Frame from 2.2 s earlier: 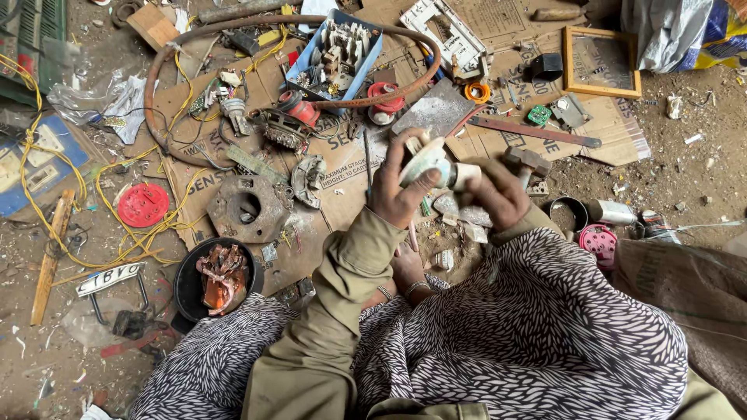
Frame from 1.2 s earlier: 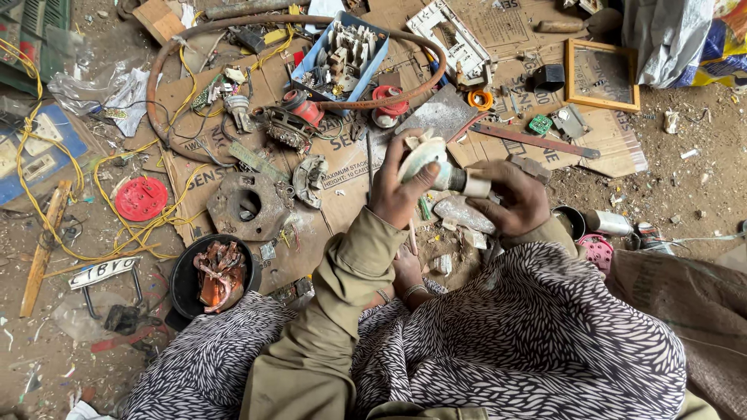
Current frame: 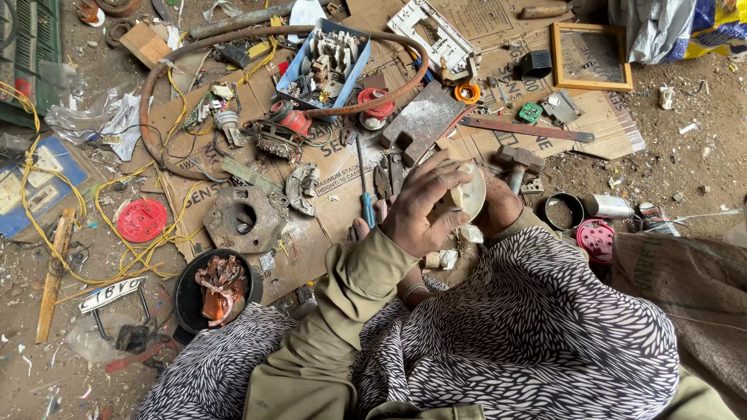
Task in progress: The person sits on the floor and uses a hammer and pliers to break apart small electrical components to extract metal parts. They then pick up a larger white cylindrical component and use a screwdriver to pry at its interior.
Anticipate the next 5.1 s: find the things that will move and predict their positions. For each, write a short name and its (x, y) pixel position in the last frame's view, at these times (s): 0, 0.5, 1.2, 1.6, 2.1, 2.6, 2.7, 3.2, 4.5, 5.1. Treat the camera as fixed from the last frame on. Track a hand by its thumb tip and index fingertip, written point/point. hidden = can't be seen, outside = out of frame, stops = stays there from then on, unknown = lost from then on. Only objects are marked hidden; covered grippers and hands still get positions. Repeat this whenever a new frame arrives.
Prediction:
white round lamp holder: (465, 192) (470, 192) (451, 203) (443, 205) (437, 194) (438, 195) (438, 191) (411, 183) (320, 171) (327, 173)
yellow-handled screwdriver: hidden hidden hidden hidden hidden hidden hidden hidden (426, 189) (386, 196)
left hand: (468, 216)/(462, 177) (432, 194)/(417, 142) (461, 216)/(450, 165) (441, 188)/(440, 170) (442, 190)/(443, 161) (429, 177)/(442, 165) (425, 175)/(438, 166) (386, 165)/(411, 158) (280, 155)/(320, 136) (288, 157)/(329, 134)
right hand: (481, 170)/(457, 172) (499, 166)/(461, 166) (479, 183)/(459, 174) (474, 189)/(454, 190) (470, 169)/(467, 184) (467, 180)/(473, 196) (457, 187)/(473, 195) (451, 202)/(460, 185) (447, 205)/(438, 196) (393, 205)/(399, 204)

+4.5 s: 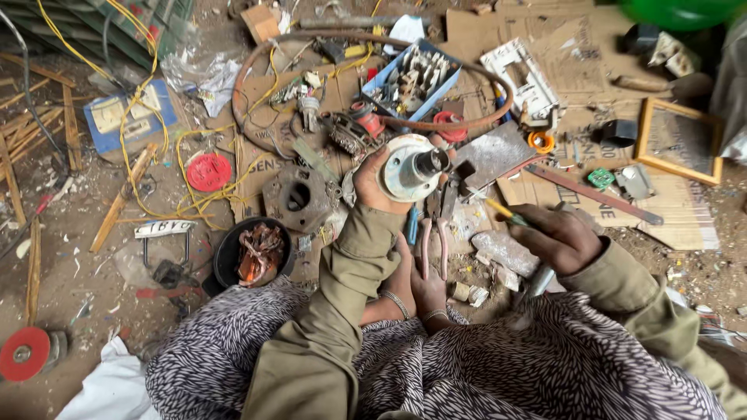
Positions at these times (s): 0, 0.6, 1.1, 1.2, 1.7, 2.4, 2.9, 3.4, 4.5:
white round lamp holder: (411, 168) (419, 170) (431, 174) stops
yellow-handled screwdriver: (504, 211) (469, 205) (467, 204) (465, 207) (474, 211) (474, 200) (476, 206) (474, 201) (481, 206)
left hand: (380, 144)/(420, 136) (389, 147)/(431, 136) (409, 163)/(428, 147) (403, 157)/(426, 144) (406, 157)/(440, 151) stops
right hand: (523, 232)/(512, 221) (478, 215)/(476, 217) (479, 224)/(479, 212) (488, 230)/(480, 208) (478, 220)/(491, 211) (493, 226)/(482, 202) (486, 221)/(483, 210) (492, 222)/(483, 199) (482, 223)/(488, 198)

